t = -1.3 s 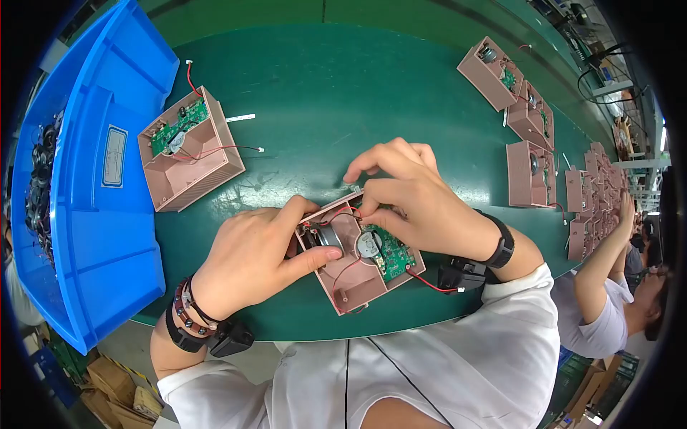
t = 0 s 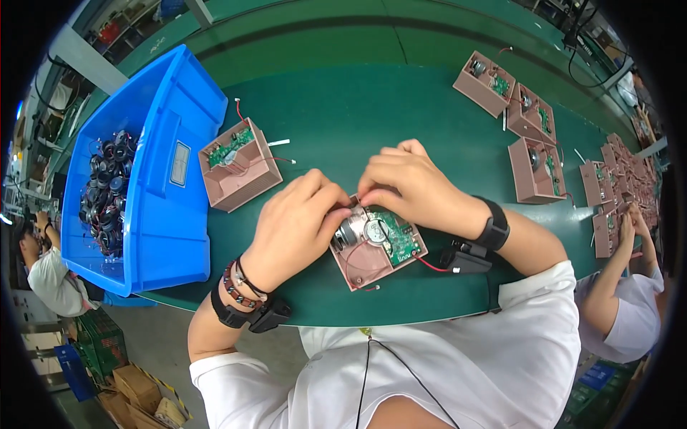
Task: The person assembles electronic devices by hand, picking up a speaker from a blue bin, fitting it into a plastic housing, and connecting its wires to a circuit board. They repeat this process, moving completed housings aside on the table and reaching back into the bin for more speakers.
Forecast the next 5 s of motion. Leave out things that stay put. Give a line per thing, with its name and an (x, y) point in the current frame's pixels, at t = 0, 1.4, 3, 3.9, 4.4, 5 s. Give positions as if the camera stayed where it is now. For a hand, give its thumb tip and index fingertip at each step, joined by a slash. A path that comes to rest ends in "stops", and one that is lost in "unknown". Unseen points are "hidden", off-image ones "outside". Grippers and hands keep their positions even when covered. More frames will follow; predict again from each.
left hand: (345, 214)/(338, 205) (325, 199)/(325, 194) (350, 264)/(338, 210) (342, 242)/(353, 210) (338, 242)/(354, 212) (340, 240)/(353, 207)
right hand: (364, 203)/(369, 196) (382, 208)/(386, 203) (365, 249)/(356, 219) (382, 205)/(383, 203) (386, 205)/(384, 206) (385, 207)/(383, 199)

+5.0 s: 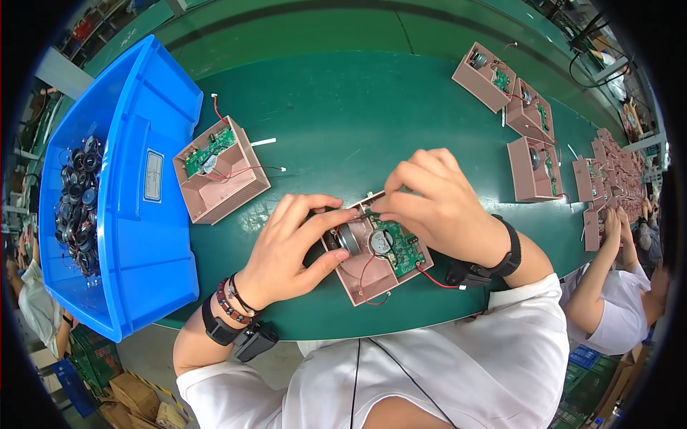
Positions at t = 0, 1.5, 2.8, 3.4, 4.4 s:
pink plastic housing with circuit board: (377, 249) (470, 116) (474, 126) stops
pink plastic housing with circuit board: (220, 171) (236, 171) (356, 198) (348, 201) (385, 217)
left hand: (339, 251)/(352, 215) (267, 204)/(274, 185) (108, 153)/(103, 127) (99, 167)/(102, 153) (372, 276)/(375, 255)
right hand: (387, 214)/(386, 206) (447, 168)/(436, 135) (402, 226)/(389, 225) (390, 234)/(378, 230) (394, 275)/(399, 213)

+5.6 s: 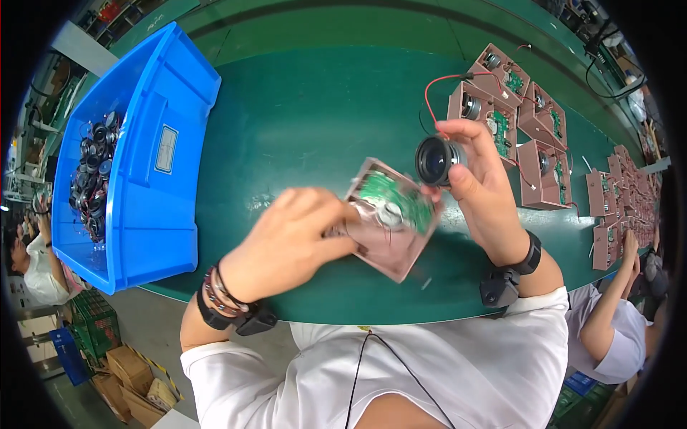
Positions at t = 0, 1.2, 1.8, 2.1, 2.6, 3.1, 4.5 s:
pink plastic housing with circuit board: (389, 219) (377, 263) (373, 265) (380, 266) stops
round black speaker with wires: (441, 161) (355, 252) stops
left hand: (338, 249)/(343, 243) (341, 296)/(334, 228) (350, 298)/(341, 222) (349, 303)/(352, 223) (349, 299)/(339, 224) (348, 308)/(332, 231) (353, 230)/(356, 219)
right hand: (454, 162)/(437, 130) (365, 283)/(369, 247) (366, 280)/(363, 247) (365, 284)/(358, 246) (364, 288)/(356, 244) (365, 284)/(356, 244) (381, 246)/(385, 216)

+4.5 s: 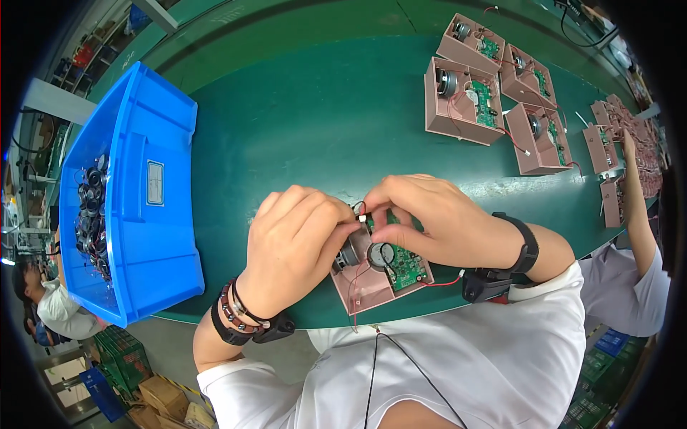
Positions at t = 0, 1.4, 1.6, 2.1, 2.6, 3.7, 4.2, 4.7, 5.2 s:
pink plastic housing with circuit board: hidden (182, 74) (182, 74) (182, 74) (182, 74) (182, 74) (182, 74) (301, 12) (312, 44)
left hand: (345, 228)/(345, 217) (359, 241)/(351, 233) (361, 241)/(356, 228) (354, 236)/(351, 223) (351, 241)/(347, 229) (372, 257)/(366, 248) (324, 112)/(321, 103) (296, 27)/(295, 9) (313, 49)/(306, 32)
right hand: (375, 240)/(373, 209) (392, 231)/(387, 224) (391, 232)/(387, 226) (390, 233)/(388, 227) (389, 231)/(385, 229) (390, 226)/(379, 222) (399, 220)/(389, 221) (381, 226)/(381, 227) (393, 214)/(393, 212)

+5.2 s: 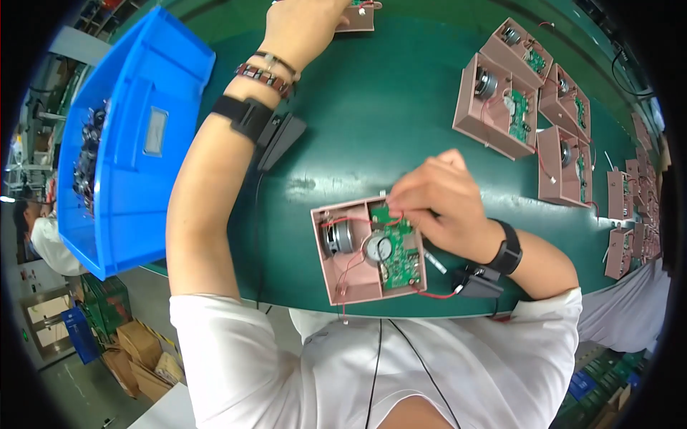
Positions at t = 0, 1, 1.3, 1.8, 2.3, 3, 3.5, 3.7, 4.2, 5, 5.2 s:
pink plastic housing with circuit board: (369, 249) (369, 249) (369, 249) (369, 249) (369, 249) (369, 249) (369, 249) (369, 249) (373, 223) (577, 242) (585, 237)
pink plastic housing with circuit board: (343, 15) (327, 46) (327, 48) (320, 45) (320, 45) (320, 45) (320, 45) (320, 45) (320, 45) (320, 45) (327, 41)
round black speaker with wires: (337, 236) (337, 236) (337, 236) (337, 236) (337, 236) (337, 236) (337, 236) (337, 236) (354, 226) (583, 234) (589, 231)
left hand: (344, 20)/(339, 1) (330, 64)/(325, 48) (333, 64)/(326, 48) (308, 18)/outside (339, 231)/(338, 223) (339, 233)/(345, 225) (348, 227)/(355, 220) (333, 215)/(339, 206) (319, 217)/(321, 203) (321, 122)/(327, 94) (311, 77)/(307, 55)
right hand: (396, 210)/(396, 209) (404, 219)/(390, 218) (400, 223)/(391, 224) (400, 204)/(383, 202) (371, 236)/(364, 224) (384, 236)/(391, 234) (388, 218)/(393, 213) (397, 226)/(388, 212) (363, 278)/(343, 265) (567, 279)/(569, 266) (577, 277)/(580, 261)

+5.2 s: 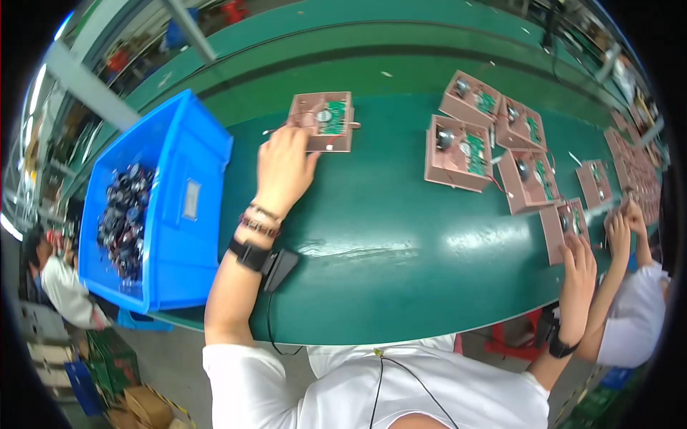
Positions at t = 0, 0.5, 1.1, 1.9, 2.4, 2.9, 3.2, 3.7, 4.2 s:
pink plastic housing with circuit board: (321, 122) (341, 225) (357, 256) (364, 256) (356, 251) (344, 252) (359, 250) (360, 238) (360, 238)
round black speaker with wires: hidden hidden hidden hidden hidden (120, 136) (224, 280) (345, 269) (344, 274)
left hand: (312, 154)/(308, 136) (325, 276)/(320, 275) (147, 228)/(142, 233) (167, 193)/(158, 175) (166, 206)/(162, 192) (132, 142)/(115, 141) (259, 287)/(204, 259) (363, 294)/(341, 268) (359, 288)/(336, 262)
right hand: (567, 267)/(565, 252) (384, 273)/(368, 268) (376, 292)/(363, 283) (381, 295)/(368, 278) (373, 289)/(358, 275) (368, 290)/(348, 279) (394, 304)/(371, 279) (366, 298)/(344, 254) (364, 288)/(340, 271)

